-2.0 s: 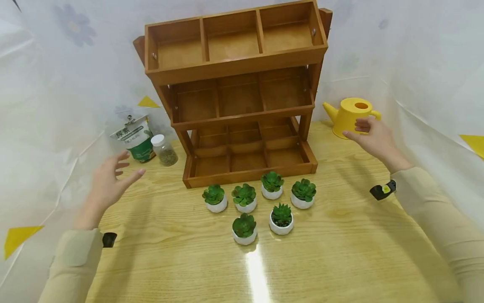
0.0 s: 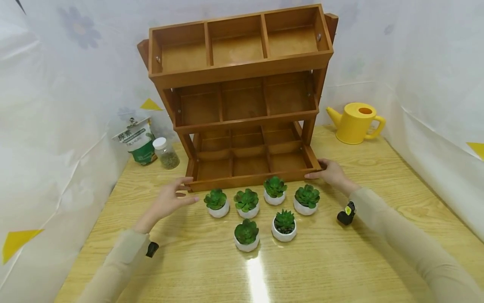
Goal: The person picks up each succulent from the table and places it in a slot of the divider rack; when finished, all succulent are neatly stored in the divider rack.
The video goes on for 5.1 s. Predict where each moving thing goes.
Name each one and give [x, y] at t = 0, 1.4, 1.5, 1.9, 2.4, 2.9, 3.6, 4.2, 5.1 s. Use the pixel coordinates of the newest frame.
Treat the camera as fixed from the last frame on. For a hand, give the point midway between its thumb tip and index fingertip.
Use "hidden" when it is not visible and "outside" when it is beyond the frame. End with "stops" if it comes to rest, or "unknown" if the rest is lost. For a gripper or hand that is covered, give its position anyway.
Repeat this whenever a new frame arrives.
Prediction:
green succulent in white pot: [217, 203] [217, 204] [217, 203] [217, 204] [217, 203] [208, 177] [207, 165] [211, 169] [212, 171]
left hand: [198, 188] [221, 203] [220, 204] [221, 206] [221, 204] [212, 178] [211, 166] [215, 172] [214, 173]

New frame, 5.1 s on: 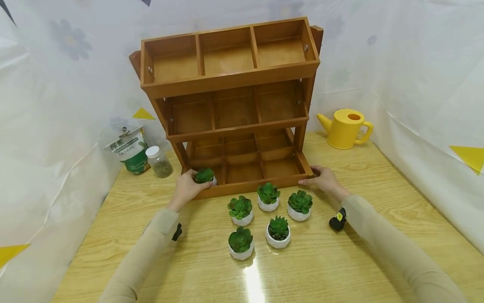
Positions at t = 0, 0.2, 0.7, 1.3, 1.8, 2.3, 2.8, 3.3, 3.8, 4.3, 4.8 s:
green succulent in white pot: [240, 210] [240, 210] [240, 210] [240, 210] [240, 210] [241, 210] [241, 210] [241, 210] [240, 209] [237, 198] [236, 193]
left hand: [208, 180] [208, 181] [206, 175] [225, 185] [241, 204] [242, 211] [243, 212] [243, 212] [243, 211] [241, 200] [240, 195]

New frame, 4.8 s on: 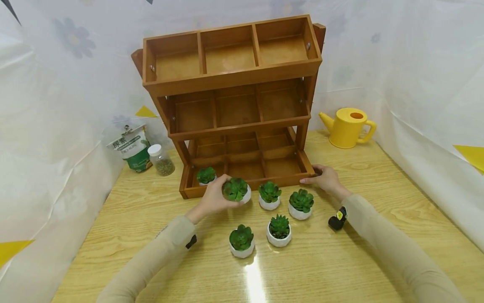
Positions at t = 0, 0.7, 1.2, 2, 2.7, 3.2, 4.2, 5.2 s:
green succulent in white pot: [237, 191] [238, 173] [241, 167] [246, 168] stops
left hand: [241, 193] [243, 174] [244, 167] [250, 170] stops

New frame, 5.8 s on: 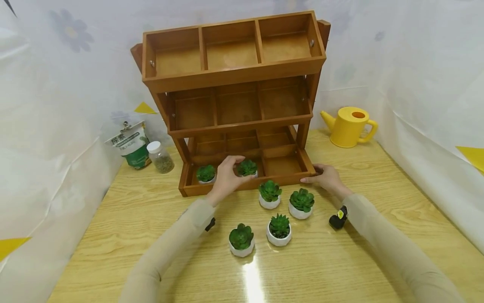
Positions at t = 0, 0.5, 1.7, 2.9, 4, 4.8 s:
left hand: [252, 168] [265, 187] [274, 194] [273, 197] stops

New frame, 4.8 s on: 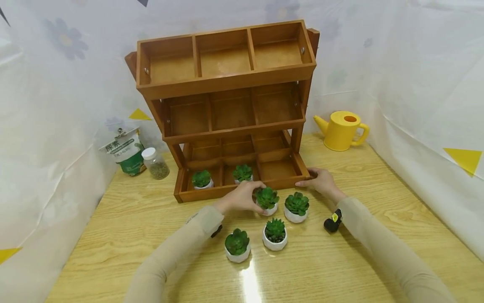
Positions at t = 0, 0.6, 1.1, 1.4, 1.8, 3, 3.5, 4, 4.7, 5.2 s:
green succulent in white pot: [267, 201] [271, 198] [272, 194] [274, 192] [275, 188] [278, 176] [281, 172] [283, 168] stops
left hand: [270, 202] [273, 197] [274, 195] [276, 192] [277, 188] [282, 177] [283, 172] [283, 168] stops

